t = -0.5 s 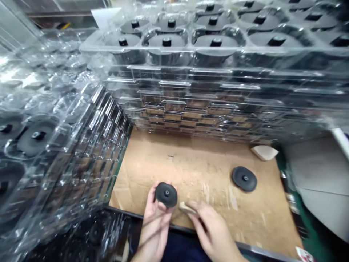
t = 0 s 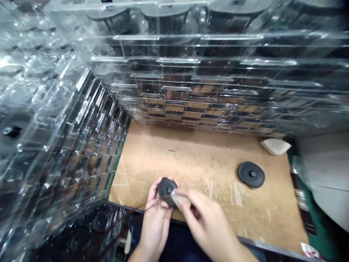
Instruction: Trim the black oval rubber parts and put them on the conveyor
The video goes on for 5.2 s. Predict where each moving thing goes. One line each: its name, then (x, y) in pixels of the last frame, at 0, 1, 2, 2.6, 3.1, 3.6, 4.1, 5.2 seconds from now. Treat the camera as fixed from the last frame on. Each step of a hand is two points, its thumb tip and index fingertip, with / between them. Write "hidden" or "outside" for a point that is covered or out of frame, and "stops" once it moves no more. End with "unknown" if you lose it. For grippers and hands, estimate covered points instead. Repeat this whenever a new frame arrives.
black oval rubber part: (168, 191) (182, 213) outside outside outside (208, 226) outside outside
cream wedge-shaped sponge: (179, 199) (204, 257) hidden hidden outside (252, 242) outside outside
left hand: (169, 196)/(161, 180) (186, 221)/(181, 190) outside/(228, 239) outside/(226, 237) outside/(223, 236) (202, 228)/(206, 208) (220, 254)/(215, 220) outside/(218, 227)
right hand: (185, 197)/(176, 192) (198, 239)/(179, 223) unknown

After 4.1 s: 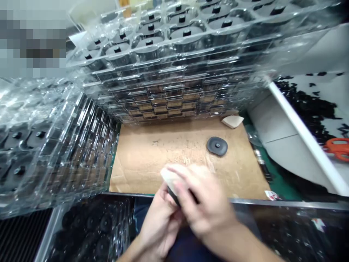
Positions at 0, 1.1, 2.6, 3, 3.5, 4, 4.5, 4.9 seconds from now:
black oval rubber part: (178, 195) (174, 190) (177, 201) (185, 212) (184, 214) (182, 217) (179, 197) (170, 199)
cream wedge-shaped sponge: (171, 179) (185, 189) (221, 218) (189, 185) (195, 182) (201, 179) (206, 177) (164, 181)
left hand: (175, 186)/(176, 172) (177, 191)/(173, 172) (178, 214)/(173, 177) (185, 226)/(178, 180) (192, 215)/(189, 189) (181, 209)/(182, 186) (169, 205)/(179, 176) (175, 198)/(177, 179)
right hand: (192, 182)/(178, 168) (199, 198)/(183, 185) (220, 206)/(209, 202) (211, 204)/(192, 192) (193, 195)/(175, 202) (188, 206)/(168, 212) (201, 180)/(192, 170) (181, 196)/(164, 186)

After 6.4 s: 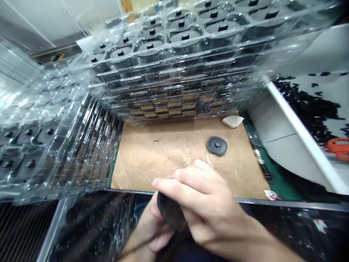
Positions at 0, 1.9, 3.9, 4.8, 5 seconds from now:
black oval rubber part: (172, 208) (185, 205) (170, 190) (172, 192) (178, 195)
cream wedge-shaped sponge: hidden hidden (177, 175) (165, 197) (196, 196)
left hand: (164, 202)/(178, 178) (175, 205)/(183, 180) (163, 196)/(165, 169) (172, 203)/(170, 174) (173, 209)/(173, 175)
right hand: (184, 194)/(165, 189) (189, 184)/(170, 185) (186, 181)/(171, 179) (185, 201)/(169, 193) (205, 201)/(187, 193)

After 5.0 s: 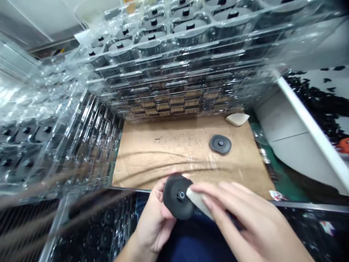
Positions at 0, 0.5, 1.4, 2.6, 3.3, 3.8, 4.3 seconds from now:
black oval rubber part: (179, 196) (176, 197) (171, 198) (174, 187) (175, 193) (206, 202) (208, 237)
cream wedge-shaped sponge: (200, 202) (175, 206) hidden (161, 186) (198, 168) stops
right hand: (208, 204)/(189, 195) (190, 200)/(167, 204) (178, 190)/(163, 189) (180, 214)/(161, 194) (212, 173)/(203, 166) (227, 204)/(222, 197) (224, 252)/(223, 257)

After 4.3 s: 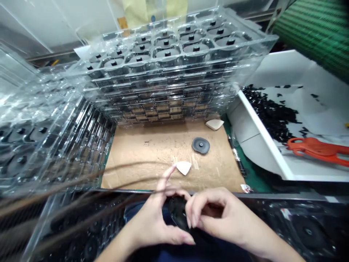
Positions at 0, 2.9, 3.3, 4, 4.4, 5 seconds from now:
black oval rubber part: hidden outside outside hidden hidden (176, 251)
left hand: (193, 249)/(171, 165) (144, 159)/(146, 156) (144, 160)/(147, 156) (142, 159)/(146, 155) (152, 184)/(159, 173) outside/(184, 220)

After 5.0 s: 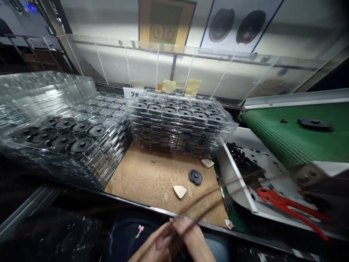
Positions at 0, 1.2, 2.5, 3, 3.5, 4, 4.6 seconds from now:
cream wedge-shaped sponge: (180, 191) (162, 189) (154, 176) (164, 184) (173, 209) (160, 186) (160, 182)
black oval rubber part: (176, 242) (148, 183) (148, 186) (148, 185) (147, 184) (158, 183) (168, 182)
left hand: (166, 254)/(183, 221) (147, 181)/(143, 178) (149, 184)/(143, 179) (148, 183)/(144, 178) (144, 181)/(144, 177) (158, 182)/(158, 176) (168, 183)/(169, 177)
right hand: (175, 247)/(168, 223) (163, 183)/(161, 183) (157, 173)/(154, 173) (163, 179)/(159, 182) (172, 202)/(170, 205) (160, 181)/(153, 178) (172, 186)/(162, 179)

